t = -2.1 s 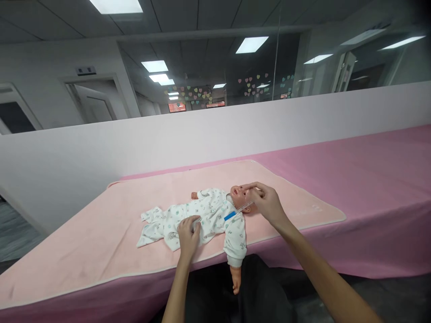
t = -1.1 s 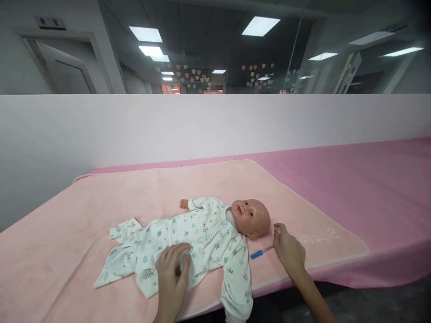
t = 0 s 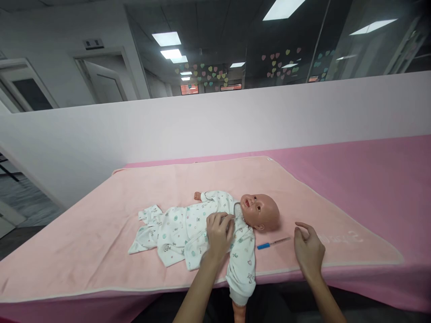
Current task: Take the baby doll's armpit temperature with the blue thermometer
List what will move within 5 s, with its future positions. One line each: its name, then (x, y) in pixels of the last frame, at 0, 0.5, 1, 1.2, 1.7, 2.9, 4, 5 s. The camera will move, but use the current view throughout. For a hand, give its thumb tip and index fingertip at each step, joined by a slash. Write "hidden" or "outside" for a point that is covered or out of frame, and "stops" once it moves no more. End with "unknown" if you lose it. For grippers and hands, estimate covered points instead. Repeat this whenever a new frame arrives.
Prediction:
left hand: (230, 221)/(234, 218) (228, 222)/(233, 219) (229, 221)/(229, 218) (228, 221)/(229, 219) (227, 223)/(229, 220) (215, 229)/(217, 228) (214, 228)/(215, 228) (214, 228)/(213, 229)
right hand: (298, 230)/(296, 226) (234, 221)/(227, 215) (235, 222)/(229, 218) (235, 222)/(230, 219) (234, 221)/(231, 221) (222, 228)/(215, 226) (221, 228)/(215, 230) (220, 227)/(217, 235)

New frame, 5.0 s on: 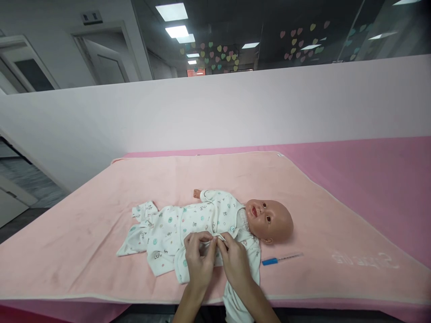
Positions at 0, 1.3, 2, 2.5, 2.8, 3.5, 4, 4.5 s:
white patterned baby onesie: (193, 232) (192, 234) (189, 244) (192, 247) (192, 248) (190, 244) (190, 247) (190, 250)
left hand: (212, 240)/(211, 241) (207, 246)/(204, 240) (198, 254)/(202, 247) (198, 255)/(202, 252) (199, 256)/(201, 254) (194, 257)/(199, 254) (196, 259)/(201, 256) (196, 264)/(200, 259)
right hand: (219, 238)/(216, 244) (219, 241)/(217, 240) (206, 255)/(204, 238) (207, 256)/(203, 244) (207, 255)/(205, 246) (204, 254)/(205, 247) (206, 257)/(206, 249) (205, 256)/(208, 249)

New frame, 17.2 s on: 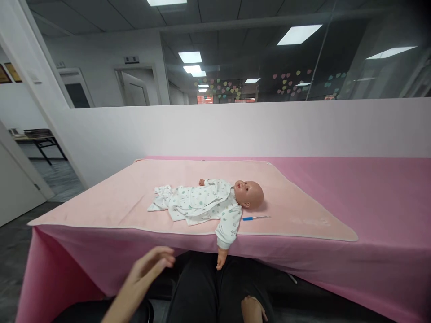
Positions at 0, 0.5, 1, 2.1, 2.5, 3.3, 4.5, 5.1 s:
blue-tipped thermometer: (255, 218) (255, 218) (255, 218) (251, 214) (231, 188) hidden hidden hidden
right hand: (226, 212)/(229, 207) (244, 304)/(249, 310) (242, 305)/(243, 311) (265, 211)/(261, 213) (240, 186)/(237, 180) unknown

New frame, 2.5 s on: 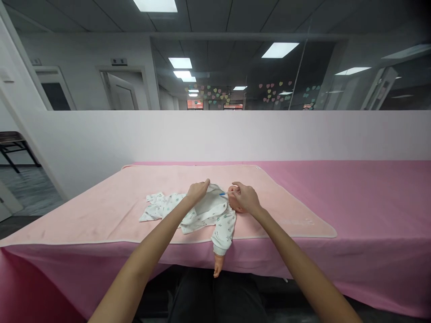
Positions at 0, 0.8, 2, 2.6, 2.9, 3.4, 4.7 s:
left hand: (205, 188)/(208, 186) (211, 199)/(212, 198) (193, 215)/(198, 214) (206, 180)/(206, 180) (205, 184)/(203, 192) stops

